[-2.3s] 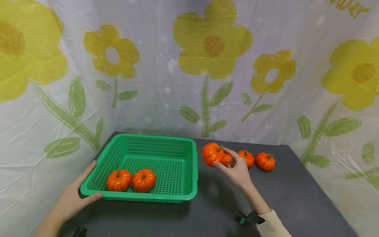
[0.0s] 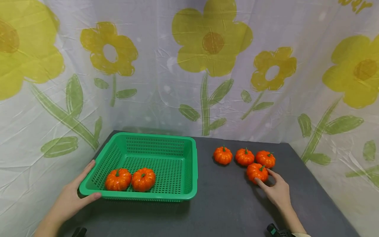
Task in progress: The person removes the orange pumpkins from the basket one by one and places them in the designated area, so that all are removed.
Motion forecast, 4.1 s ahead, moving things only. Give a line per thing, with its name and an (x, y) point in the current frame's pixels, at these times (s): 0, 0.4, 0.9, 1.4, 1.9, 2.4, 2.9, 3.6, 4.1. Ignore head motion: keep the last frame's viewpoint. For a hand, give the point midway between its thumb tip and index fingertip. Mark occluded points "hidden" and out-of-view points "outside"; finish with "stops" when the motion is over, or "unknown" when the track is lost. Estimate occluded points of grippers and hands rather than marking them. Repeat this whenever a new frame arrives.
small orange pumpkin: (257, 174) (269, 176) stops
right hand: (258, 174) (269, 177) (273, 177) (277, 173) (246, 159) (210, 148) (184, 137) (161, 141) (144, 162)

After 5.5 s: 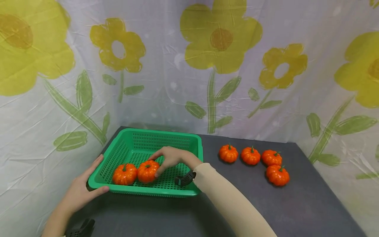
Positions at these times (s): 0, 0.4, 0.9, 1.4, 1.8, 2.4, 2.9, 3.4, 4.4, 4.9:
small orange pumpkin: (149, 172) (151, 169) (158, 159) (175, 155) (187, 153) (214, 155) (234, 162) (243, 165) (252, 172) (253, 172)
right hand: (148, 168) (151, 165) (159, 158) (175, 154) (188, 153) (215, 155) (233, 162) (243, 165) (251, 173) (253, 173)

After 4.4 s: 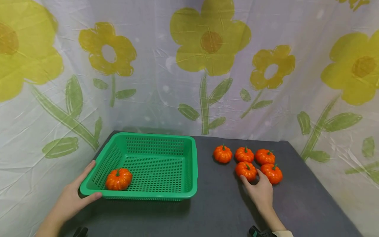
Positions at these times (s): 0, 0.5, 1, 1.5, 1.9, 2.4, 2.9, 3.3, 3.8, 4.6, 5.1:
right hand: (245, 172) (247, 173) (248, 172) (248, 171) (246, 169) (232, 163) (212, 153) (196, 145) (178, 141) (149, 137) (134, 140)

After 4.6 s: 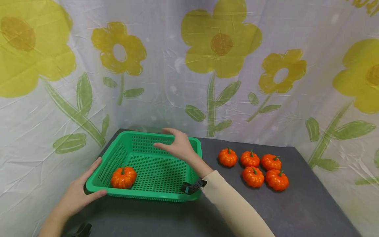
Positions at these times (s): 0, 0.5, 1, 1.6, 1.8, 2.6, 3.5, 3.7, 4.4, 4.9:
small orange pumpkin: (123, 178) (123, 178) (123, 178) (123, 178) (123, 178) (123, 178) (130, 164) (134, 163) (148, 157) (160, 159)
right hand: (155, 136) (140, 139) (133, 148) (130, 172) (129, 173) (128, 172) (135, 161) (138, 160) (153, 156) (164, 159)

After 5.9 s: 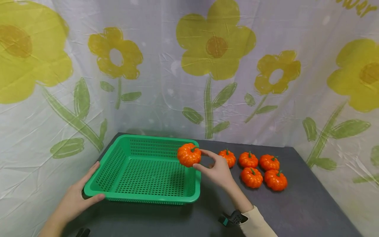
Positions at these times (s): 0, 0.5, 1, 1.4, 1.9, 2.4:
small orange pumpkin: (189, 155) (209, 156) (221, 166) (223, 175) (226, 175) (228, 175)
right hand: (192, 157) (212, 159) (221, 171) (223, 178) (227, 179) (229, 178)

